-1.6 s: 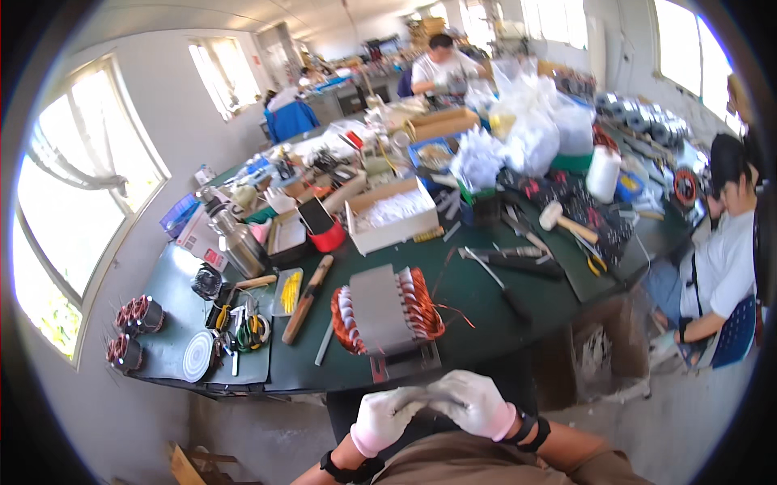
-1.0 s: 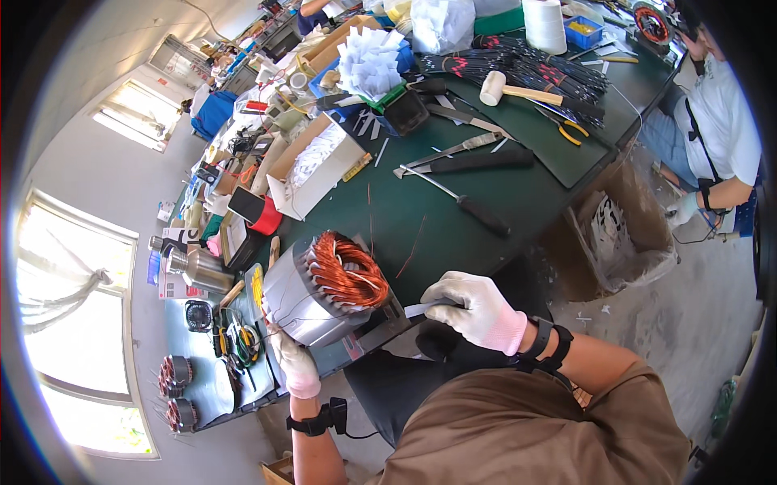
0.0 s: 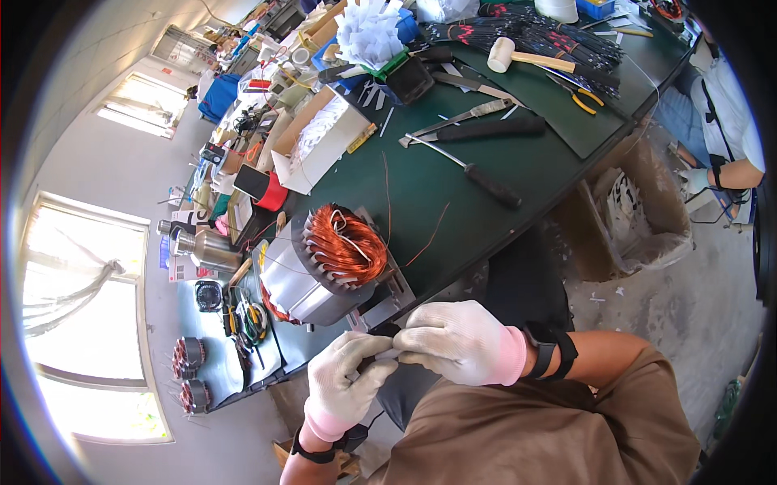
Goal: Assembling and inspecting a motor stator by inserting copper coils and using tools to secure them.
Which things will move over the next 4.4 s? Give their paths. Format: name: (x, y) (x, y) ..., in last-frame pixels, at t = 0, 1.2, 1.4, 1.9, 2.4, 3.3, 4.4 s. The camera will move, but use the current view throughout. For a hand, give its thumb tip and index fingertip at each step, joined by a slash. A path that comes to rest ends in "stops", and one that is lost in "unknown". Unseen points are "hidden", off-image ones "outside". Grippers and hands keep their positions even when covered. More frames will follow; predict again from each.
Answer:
motor stator with copper coils: (321, 267) (328, 295) (326, 298) (323, 304) (325, 306) (329, 305) (319, 306)
left hand: (395, 363)/(386, 346) (366, 246)/(353, 238) (369, 237)/(354, 238) (377, 237)/(359, 245) (379, 237)/(360, 243) (379, 232)/(366, 227) (383, 229)/(367, 229)
right hand: (411, 361)/(401, 344) (382, 242)/(381, 237) (364, 255)/(359, 253) (365, 264)/(369, 267) (362, 269)/(371, 269) (358, 275)/(355, 275) (364, 277)/(366, 279)

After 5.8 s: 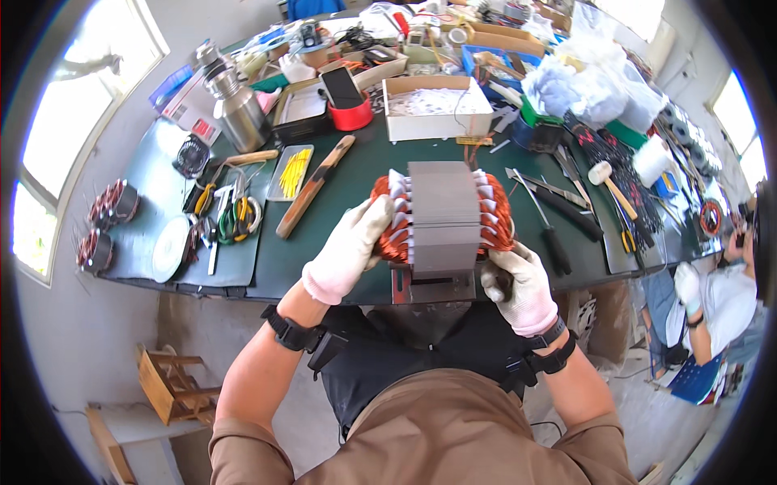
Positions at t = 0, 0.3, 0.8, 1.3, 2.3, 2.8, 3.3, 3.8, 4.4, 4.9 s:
motor stator with copper coils: (442, 216) (437, 216) (432, 215) (414, 219) (443, 215) (434, 217) (431, 218) (433, 216) (431, 217) (440, 219)
yellow-handled needle-nose pliers: (625, 232) (625, 232) (625, 232) (620, 217) (609, 106) (426, 202) (413, 203) (423, 204) (415, 207) (482, 175)
left hand: (387, 194)/(404, 210) (386, 197)/(401, 219) (371, 186)/(392, 206) (358, 259)/(360, 239) (410, 244)/(413, 241) (413, 245)/(420, 237) (416, 247)/(421, 238) (411, 244)/(424, 234) (408, 247)/(423, 233) (395, 253)/(400, 227)
right hand: (493, 251)/(481, 246) (489, 246)/(478, 242) (484, 253)/(470, 250) (610, 220)/(615, 222) (615, 134)/(611, 144) (478, 201)/(478, 190) (465, 199)/(468, 189) (463, 208)/(476, 192) (464, 204)/(471, 196) (520, 192)/(526, 189)

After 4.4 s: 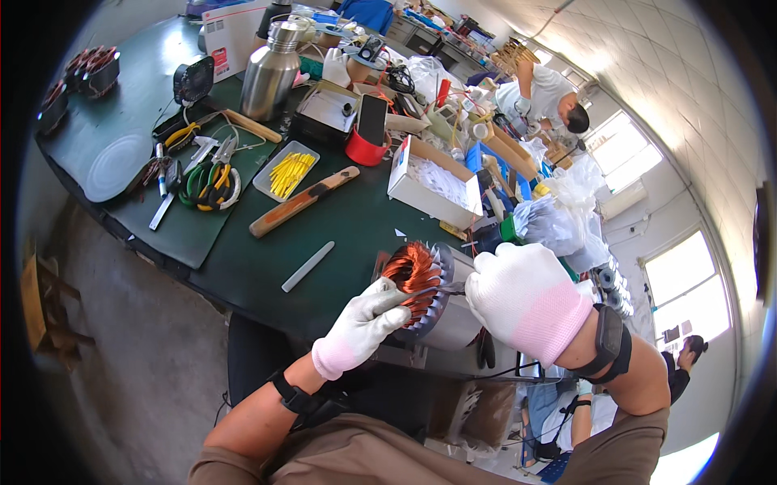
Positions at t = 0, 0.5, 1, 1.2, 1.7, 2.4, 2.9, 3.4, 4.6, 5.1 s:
yellow-handled needle-nose pliers: (455, 289) (521, 286) (527, 294) (529, 296) (534, 303) hidden hidden (455, 289) (448, 289) (508, 279)
left hand: (411, 311)/(418, 301) (394, 311)/(393, 284) (392, 307)/(389, 276) (390, 304)/(392, 275) (384, 301)/(385, 293) (400, 293)/(408, 300) (405, 294)/(413, 295) (405, 297)/(403, 298) (403, 296)/(405, 303) (400, 286)/(402, 297)
right hand: (486, 300)/(492, 296) (520, 305)/(523, 303) (501, 328)/(505, 312) (501, 330)/(501, 316) (525, 322)/(533, 323) (482, 303)/(485, 296) (471, 284)/(478, 278) (486, 299)/(488, 291) (485, 300)/(487, 291) (526, 300)/(528, 295)

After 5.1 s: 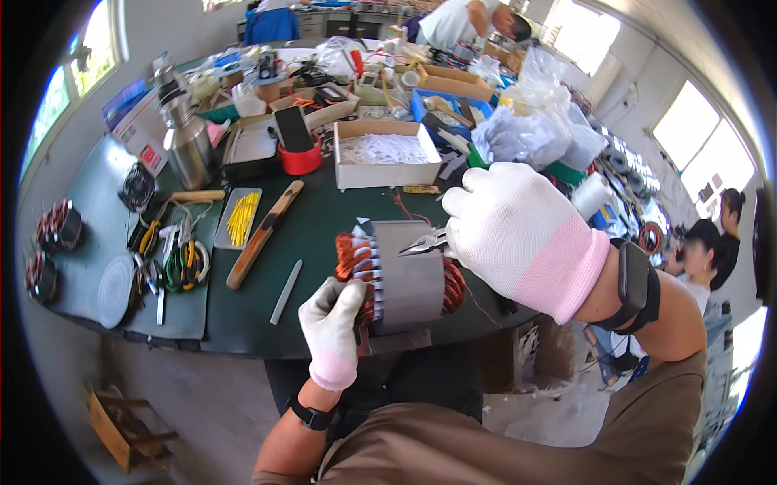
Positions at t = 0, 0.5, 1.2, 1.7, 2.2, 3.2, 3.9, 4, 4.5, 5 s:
motor stator with copper coils: (402, 273) (384, 279) (373, 278) (355, 286) (369, 280) (389, 277) (392, 278) (393, 277) (395, 277) (404, 272)
yellow-handled needle-nose pliers: (427, 244) (440, 257) (453, 271) (462, 290) (448, 276) (458, 280) (464, 276) (467, 274) (479, 284) (446, 284)
left hand: (354, 285)/(362, 295) (334, 288)/(344, 283) (322, 295)/(331, 278) (300, 301)/(309, 286) (318, 296)/(329, 294) (337, 287)/(347, 283) (347, 289)/(350, 274) (347, 290)/(348, 274) (343, 289)/(351, 289) (351, 290)/(366, 292)
right hand: (477, 250)/(479, 244) (481, 288)/(487, 274) (479, 287)/(483, 277) (483, 299)/(491, 296) (479, 292)/(485, 273) (489, 291)/(492, 263) (495, 284)/(503, 284) (496, 279)/(504, 280) (509, 291)/(514, 281) (483, 292)/(493, 284)

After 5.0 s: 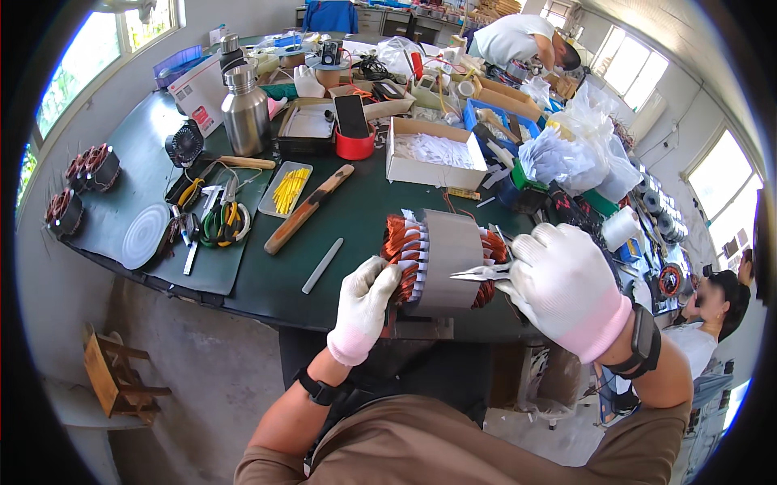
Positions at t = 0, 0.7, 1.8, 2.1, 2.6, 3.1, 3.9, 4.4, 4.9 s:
motor stator with copper coils: (444, 261) (426, 272) (426, 265) (424, 264) (421, 262) (434, 263) (422, 270) (425, 255) (425, 260)
yellow-handled needle-nose pliers: (486, 273) hidden hidden hidden hidden (508, 259) hidden hidden hidden
left hand: (392, 268)/(405, 274) (394, 254)/(408, 260) (382, 260)/(387, 250) (382, 262)/(386, 250) (380, 255)/(385, 246) (389, 262)/(399, 256) (402, 263)/(412, 265) (403, 266)/(415, 272) (407, 265)/(413, 275)
right hand: (517, 285)/(527, 279) (443, 251)/(448, 246) (518, 297)/(522, 280) (514, 289)/(519, 273) (507, 277)/(512, 275) (538, 274)/(545, 269) (456, 261)/(462, 256) (460, 303)/(466, 296) (462, 275)/(464, 262)

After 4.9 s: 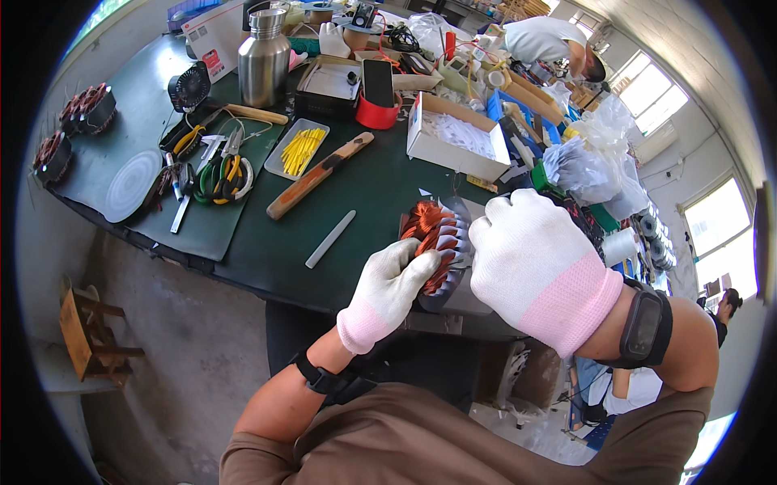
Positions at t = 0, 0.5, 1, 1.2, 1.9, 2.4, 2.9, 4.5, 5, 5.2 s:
motor stator with copper coils: (452, 251) (455, 256) (458, 254) (453, 249) (452, 249) (461, 251) (467, 256) (461, 256) (441, 250) (445, 249)
yellow-handled needle-nose pliers: hidden (468, 264) (532, 241) (534, 267) (527, 262) (523, 259) (553, 252) (520, 240) hidden hidden
left hand: (433, 254)/(436, 265) (431, 256)/(435, 260) (417, 250)/(419, 240) (412, 238)/(416, 227) (418, 236)/(419, 228) (424, 245)/(426, 237) (427, 249)/(433, 254) (425, 261)/(430, 241) (405, 251)/(409, 227) (411, 250)/(413, 223)
right hand: (499, 277)/(503, 263) (506, 283)/(510, 269) (559, 262)/(565, 258) (555, 288)/(560, 288) (544, 270)/(542, 263) (540, 272)/(555, 264) (562, 279)/(584, 267) (555, 262)/(555, 257) (529, 291)/(537, 278) (536, 295)/(541, 279)

